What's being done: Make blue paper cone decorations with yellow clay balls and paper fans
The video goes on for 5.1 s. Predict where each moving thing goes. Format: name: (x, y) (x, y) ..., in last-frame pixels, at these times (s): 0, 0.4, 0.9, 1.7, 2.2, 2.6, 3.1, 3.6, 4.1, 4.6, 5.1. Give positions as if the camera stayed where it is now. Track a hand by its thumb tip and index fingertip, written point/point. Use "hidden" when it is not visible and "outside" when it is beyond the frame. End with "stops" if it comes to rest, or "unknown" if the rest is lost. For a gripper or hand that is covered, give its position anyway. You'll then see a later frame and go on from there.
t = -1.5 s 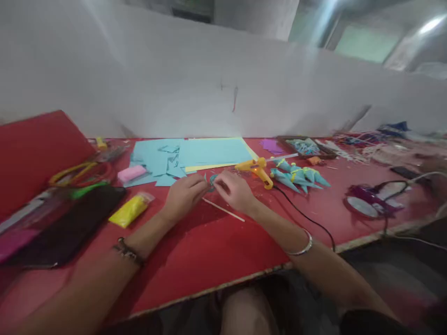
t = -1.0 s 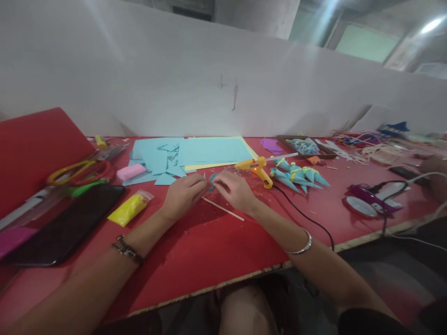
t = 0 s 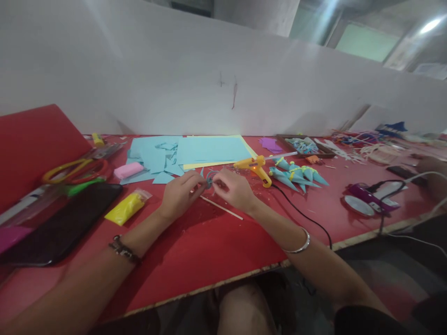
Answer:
blue swirled paper fan: (207, 178) (206, 176) (209, 178) (203, 191) (201, 190) (204, 189) (203, 190) (203, 191) (204, 193) (187, 181) (187, 181)
left hand: (204, 184)/(204, 187) (202, 184)/(203, 189) (205, 183)/(207, 184) (215, 199)/(215, 174) (203, 192)/(208, 175) (208, 193)/(210, 175) (210, 196)/(211, 177) (212, 194)/(207, 189) (211, 195)/(208, 191) (195, 180)/(191, 181) (195, 181)/(191, 183)
right hand: (214, 182)/(213, 187) (212, 182)/(213, 189) (211, 183)/(209, 187) (208, 187)/(207, 190) (200, 203)/(200, 181) (201, 196)/(200, 181) (200, 199)/(200, 186) (200, 201)/(201, 190) (200, 201)/(200, 191) (216, 198)/(218, 202) (214, 199)/(220, 205)

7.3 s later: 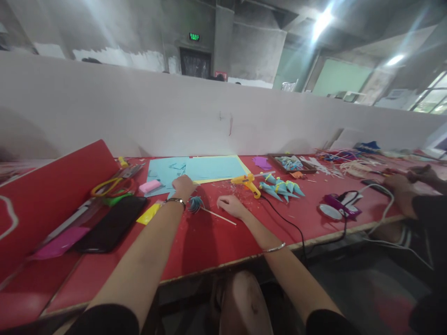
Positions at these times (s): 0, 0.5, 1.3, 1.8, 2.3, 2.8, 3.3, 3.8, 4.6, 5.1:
blue paper cone: hidden hidden (198, 175) (196, 182) (196, 186) (224, 205) (217, 195) (204, 186) (201, 192) (198, 190)
yellow hot glue gun: (247, 181) (247, 181) (247, 181) (247, 181) (247, 181) (247, 181) (246, 180) (242, 169) (229, 179) (224, 179)
right hand: (219, 203)/(220, 210) (218, 204)/(218, 211) (217, 204)/(216, 210) (218, 206)/(216, 210) (217, 207)/(217, 210) (254, 180)/(253, 188) (251, 192)/(253, 188) (239, 175)/(247, 172) (226, 187)/(234, 175) (224, 188)/(231, 176)

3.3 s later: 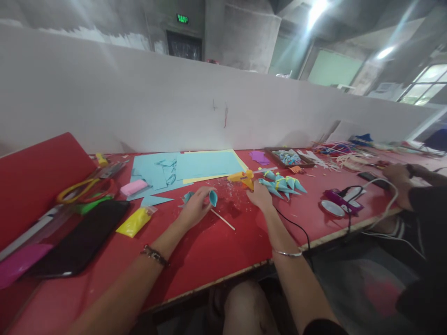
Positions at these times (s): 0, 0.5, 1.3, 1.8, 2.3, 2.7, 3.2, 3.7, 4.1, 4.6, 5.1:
blue paper cone: (212, 197) (197, 187) (192, 194) (188, 191) (186, 191) (185, 190) (189, 187) (195, 184) (195, 180) (190, 178) (191, 180)
yellow hot glue gun: (244, 178) (240, 166) (225, 177) (220, 178) (215, 179) (215, 178) (220, 174) (224, 170) (226, 168) (223, 171) (223, 171)
left hand: (210, 201)/(215, 192) (196, 190)/(199, 180) (196, 189)/(194, 193) (192, 190)/(190, 192) (189, 191)/(187, 190) (182, 191)/(182, 190) (187, 188)/(180, 190) (187, 189)/(186, 184) (188, 188)/(185, 184) (184, 183)/(179, 183) (182, 184)/(182, 180)
right hand: (250, 190)/(251, 186) (237, 173)/(244, 169) (222, 187)/(231, 173) (220, 188)/(227, 174) (215, 193)/(223, 176) (224, 191)/(224, 178) (230, 185)/(229, 174) (235, 181)/(234, 173) (228, 181)/(236, 165) (232, 181)/(233, 169) (231, 182)/(233, 170)

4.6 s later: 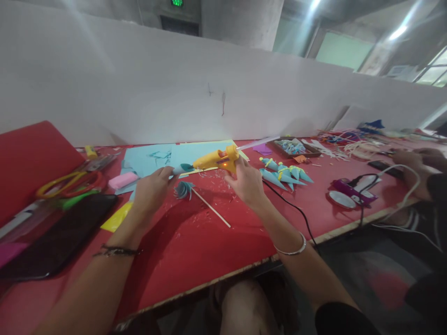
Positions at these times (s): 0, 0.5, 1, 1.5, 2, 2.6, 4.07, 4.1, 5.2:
blue paper cone: (182, 169) (184, 171) (185, 171) (187, 173) (183, 172) (185, 174) (178, 178) (178, 178) (185, 179)
yellow hot glue gun: (219, 160) (219, 161) (221, 158) (220, 160) (216, 164) (216, 163) (212, 167) (212, 167) (216, 163)
right hand: (228, 171)/(230, 158) (228, 172)/(229, 159) (224, 170)/(231, 156) (223, 171)/(230, 157) (223, 176)/(225, 161) (229, 174)/(226, 160) (214, 177)/(220, 163) (214, 177)/(220, 163) (220, 173)/(225, 160)

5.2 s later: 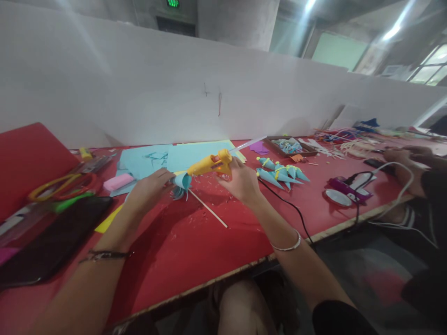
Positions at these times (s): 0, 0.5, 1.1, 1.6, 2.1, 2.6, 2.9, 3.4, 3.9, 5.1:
yellow hot glue gun: (212, 164) (210, 170) (212, 164) (221, 157) (231, 168) (229, 173) (231, 161) (228, 164) (220, 169) (216, 172)
left hand: (172, 184)/(175, 181) (169, 184)/(171, 185) (171, 185)/(170, 185) (172, 185)/(171, 188) (177, 182)/(177, 186) (178, 184)/(176, 188) (178, 185)/(173, 191) (174, 185)/(171, 190) (175, 185)/(173, 188) (179, 186)/(175, 190)
right hand: (216, 174)/(222, 161) (220, 180)/(218, 165) (224, 174)/(221, 163) (226, 166)/(230, 155) (232, 179)/(235, 168) (231, 180)/(233, 175) (228, 175)/(234, 167) (221, 174)/(224, 173) (226, 176)/(222, 169) (220, 178)/(220, 170)

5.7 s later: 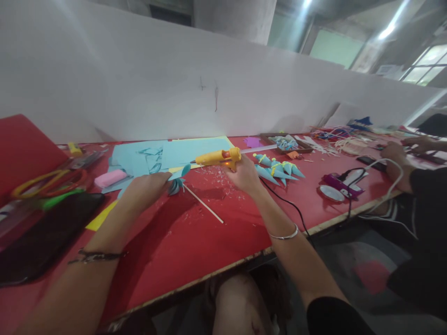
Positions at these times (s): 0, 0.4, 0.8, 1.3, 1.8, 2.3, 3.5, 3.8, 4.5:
blue swirled paper fan: (175, 186) (175, 186) (175, 186) (175, 186) (175, 186) (175, 186) (175, 186) (175, 186) (180, 204)
blue paper cone: (180, 172) (173, 170) (167, 164) (160, 174) (144, 197) (144, 204) (138, 208) (141, 212) (147, 224)
yellow hot glue gun: (221, 158) (229, 159) (226, 169) stops
thin wooden stick: (203, 203) (203, 203) (203, 203) (203, 203) (203, 203) (203, 203) (183, 180) (179, 176) (185, 189)
left hand: (169, 182)/(165, 185) (170, 177)/(170, 180) (165, 175)/(162, 181) (154, 190)/(152, 193) (139, 212)/(130, 229) (134, 220)/(128, 239) (131, 225)/(126, 231) (132, 226)/(126, 233) (138, 232)/(140, 224)
right hand: (227, 166)/(224, 155) (231, 169)/(231, 162) (228, 179)/(229, 172) (227, 174)/(228, 168) (237, 184)/(239, 175) (180, 219)/(187, 205) (174, 190)/(174, 183) (172, 187)/(168, 183) (179, 195)/(175, 195)

